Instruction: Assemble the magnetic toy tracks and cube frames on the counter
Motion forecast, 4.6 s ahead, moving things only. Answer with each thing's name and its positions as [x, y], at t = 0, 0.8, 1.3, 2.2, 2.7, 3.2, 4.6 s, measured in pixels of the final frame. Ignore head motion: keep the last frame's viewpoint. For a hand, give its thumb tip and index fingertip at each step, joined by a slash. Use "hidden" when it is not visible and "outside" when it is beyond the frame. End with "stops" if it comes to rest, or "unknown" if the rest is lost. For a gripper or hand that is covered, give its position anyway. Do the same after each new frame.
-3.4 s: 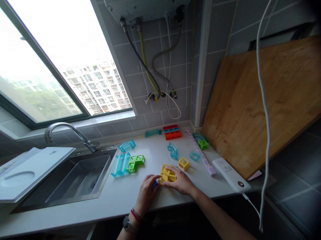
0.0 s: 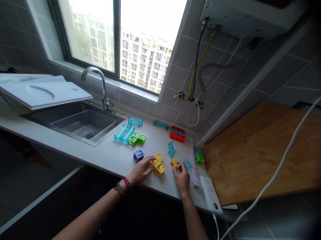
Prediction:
yellow cube frame: [176, 164] [165, 167] [164, 169] [161, 169] [162, 166] [163, 162] [175, 164]
left hand: [151, 167]/[157, 160] [157, 178]/[160, 160] [153, 176]/[160, 165] [157, 178]/[160, 164] [156, 175]/[159, 163] [158, 173]/[156, 150] [159, 161]/[156, 157]
right hand: [174, 166]/[179, 161] [166, 173]/[168, 163] [166, 175]/[166, 175] [165, 164]/[165, 170] [168, 166]/[169, 161] [160, 169]/[165, 156] [174, 165]/[176, 162]

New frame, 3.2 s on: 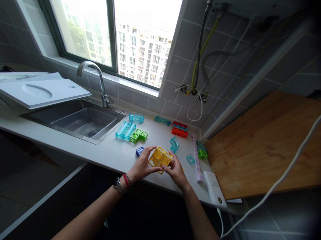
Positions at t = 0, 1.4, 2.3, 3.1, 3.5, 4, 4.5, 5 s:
yellow multi-cube frame block: [160, 159] [159, 163] [161, 166] [160, 166] [161, 165] [161, 164] [161, 163] [164, 162]
yellow cube frame: [166, 159] [178, 160] [176, 163] [177, 163] [175, 164] [169, 164] [169, 164] [169, 159]
left hand: [161, 170]/[158, 147] [162, 157]/[158, 154] [163, 175]/[162, 164] [164, 174]/[162, 162] [164, 174]/[162, 163] [164, 173]/[161, 163] [164, 173]/[163, 163] [157, 154]/[159, 154]
right hand: [163, 166]/[168, 152] [177, 161]/[179, 158] [181, 162]/[180, 160] [176, 166]/[178, 159] [173, 168]/[176, 157] [164, 170]/[164, 157] [164, 174]/[165, 156] [169, 165]/[168, 157]

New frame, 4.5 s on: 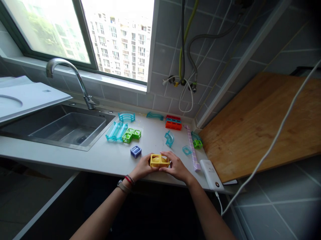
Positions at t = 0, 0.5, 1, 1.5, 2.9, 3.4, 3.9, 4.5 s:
yellow cube frame: [165, 160] [165, 155] hidden hidden [164, 158] [172, 151] [175, 155] [167, 152]
left hand: [162, 169]/[159, 159] [152, 152]/[155, 151] [160, 160]/[159, 154] [159, 156]/[155, 151] [159, 160]/[157, 155] [155, 154]/[155, 152] [156, 153]/[153, 152] [150, 149]/[152, 150]
right hand: [161, 170]/[161, 153] [166, 161]/[164, 153] [168, 158]/[163, 154] [166, 158]/[164, 154] [162, 158]/[161, 153] [175, 150]/[172, 146] [178, 154]/[176, 150] [167, 151]/[168, 148]

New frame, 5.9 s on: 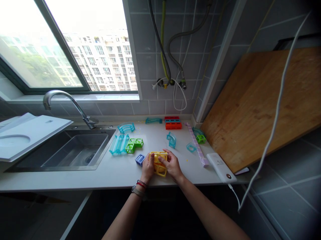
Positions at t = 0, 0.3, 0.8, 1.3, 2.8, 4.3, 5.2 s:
yellow multi-cube frame block: [159, 165] [158, 165] [159, 163] [166, 160] [168, 159] [165, 161] [163, 159]
yellow cube frame: [164, 157] [163, 157] [163, 161] [171, 159] hidden hidden hidden
left hand: [152, 154]/[156, 157] [152, 154]/[155, 154] [147, 154]/[152, 154] [166, 168]/[162, 158] [163, 166]/[162, 153] [166, 171]/[160, 152] [162, 165]/[157, 152]
right hand: [160, 158]/[163, 150] [160, 158]/[163, 151] [159, 168]/[163, 154] [170, 169]/[171, 150] [179, 154]/[176, 154] [171, 158]/[172, 148] [176, 160]/[171, 150]

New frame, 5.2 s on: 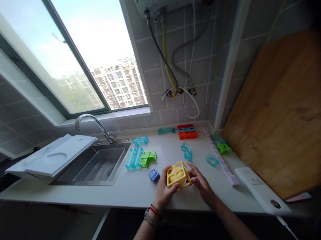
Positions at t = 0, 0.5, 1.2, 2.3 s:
yellow multi-cube frame block: [178, 176] [161, 168] [173, 172] [170, 131]
left hand: [178, 184]/[172, 168] [151, 171]/[164, 166] [168, 178]/[169, 167] [174, 182]/[177, 175]
right hand: [194, 178]/[187, 164] [185, 178]/[180, 175] [186, 169]/[181, 168] [166, 128]/[168, 125]

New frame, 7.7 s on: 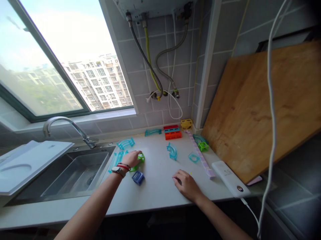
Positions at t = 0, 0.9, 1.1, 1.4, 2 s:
green L-shaped cube frame block: [137, 161] [164, 187] [165, 188] [162, 187] [161, 182]
green cube frame: [203, 145] [203, 145] [201, 145] [203, 145] [178, 173]
left hand: [140, 161]/[143, 154] [167, 183]/[165, 172] [167, 183]/[164, 173] [165, 181]/[162, 173] [163, 180]/[158, 173]
right hand: [176, 179]/[173, 181] [189, 153]/[186, 152] [199, 147]/[200, 143] [203, 149]/[205, 146] [183, 176]/[179, 167]

